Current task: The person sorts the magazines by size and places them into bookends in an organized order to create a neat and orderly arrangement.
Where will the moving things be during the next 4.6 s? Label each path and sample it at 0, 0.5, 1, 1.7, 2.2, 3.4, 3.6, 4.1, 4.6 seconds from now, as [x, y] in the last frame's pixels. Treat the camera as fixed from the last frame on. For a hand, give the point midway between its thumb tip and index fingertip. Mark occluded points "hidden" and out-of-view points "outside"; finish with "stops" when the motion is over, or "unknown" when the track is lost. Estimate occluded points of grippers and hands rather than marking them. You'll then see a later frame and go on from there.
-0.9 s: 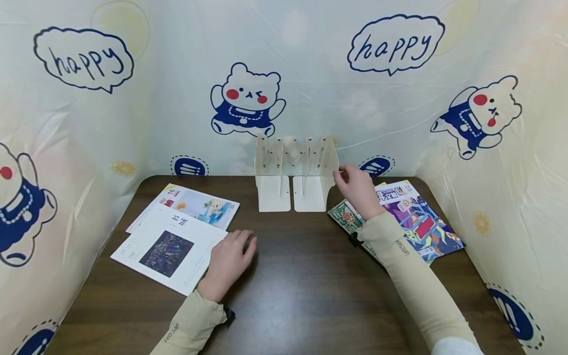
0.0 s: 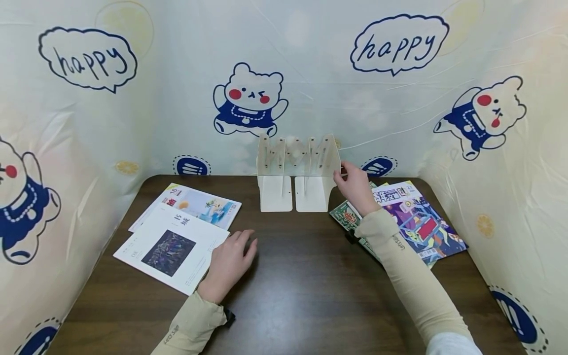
left hand: [246, 238] [234, 238] [204, 238] [158, 245] [131, 249] [110, 255] [111, 256] [111, 254] [125, 246]

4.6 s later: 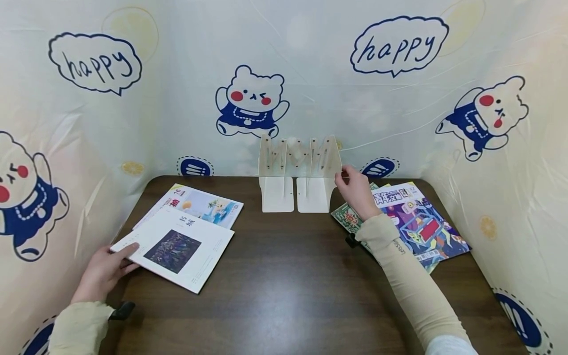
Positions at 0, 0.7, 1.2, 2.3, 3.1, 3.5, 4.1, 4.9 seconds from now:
white magazine with dark square picture: [176, 246] [176, 242] [180, 241] [196, 232] [225, 228] [238, 225] [251, 211] [257, 197]
left hand: [130, 245] [127, 234] [135, 226] [161, 218] [197, 212] [213, 209] [228, 195] [239, 181]

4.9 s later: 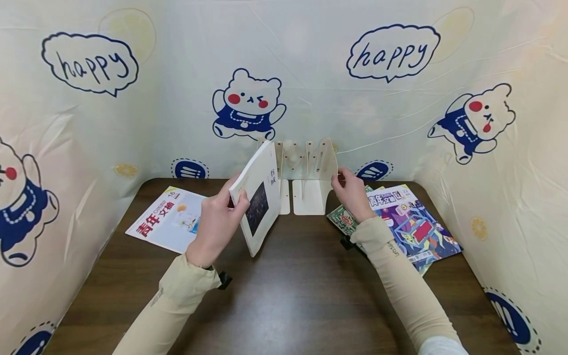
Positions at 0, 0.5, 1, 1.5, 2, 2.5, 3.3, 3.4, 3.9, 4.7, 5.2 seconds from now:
white magazine with dark square picture: [257, 199] [258, 192] [262, 184] [266, 176] [270, 173] [273, 167] [278, 164] [280, 164] [281, 168] [272, 172] [266, 172]
left hand: [237, 183] [240, 176] [243, 168] [247, 162] [253, 158] [258, 158] [269, 159] [270, 160] [273, 171] [264, 204] [260, 204]

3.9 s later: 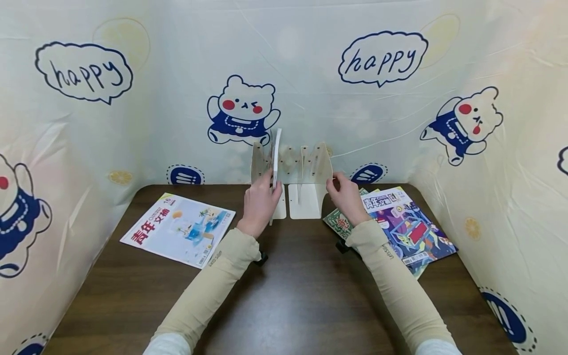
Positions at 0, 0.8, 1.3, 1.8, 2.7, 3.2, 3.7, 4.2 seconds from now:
white magazine with dark square picture: [276, 172] [267, 176] [261, 176] stops
left hand: [268, 176] [260, 208] [256, 209] [254, 208] [252, 207] [244, 215] [229, 219] [206, 221]

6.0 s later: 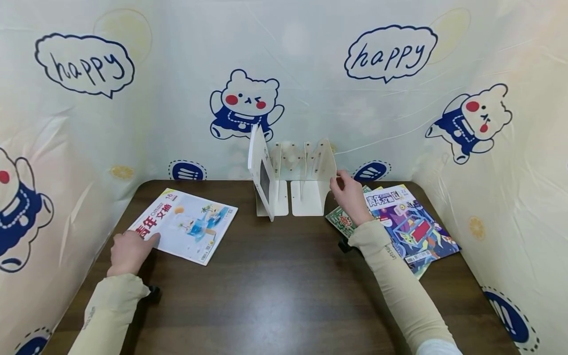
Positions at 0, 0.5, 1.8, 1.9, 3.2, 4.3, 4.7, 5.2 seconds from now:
light blue magazine with red title: [182, 224] [183, 224] [182, 222] [181, 222] [183, 215] [185, 202] [188, 203] [197, 206]
left hand: [135, 240] [131, 237] [134, 225] [134, 223] [145, 209] [154, 198] [161, 199] [169, 206]

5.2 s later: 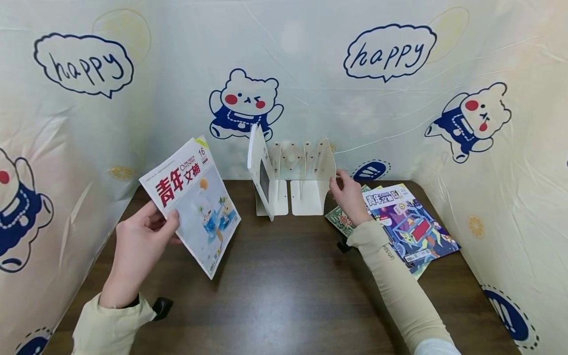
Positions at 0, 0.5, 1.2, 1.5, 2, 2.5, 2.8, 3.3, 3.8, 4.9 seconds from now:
light blue magazine with red title: [196, 205] [202, 213] [217, 225] [232, 221] [255, 207] [267, 198] [273, 193] [277, 185] [281, 178] [282, 173]
left hand: [168, 205] [175, 216] [189, 238] [204, 235] [232, 220] [248, 212] [256, 203] [261, 194] [267, 184] [269, 178]

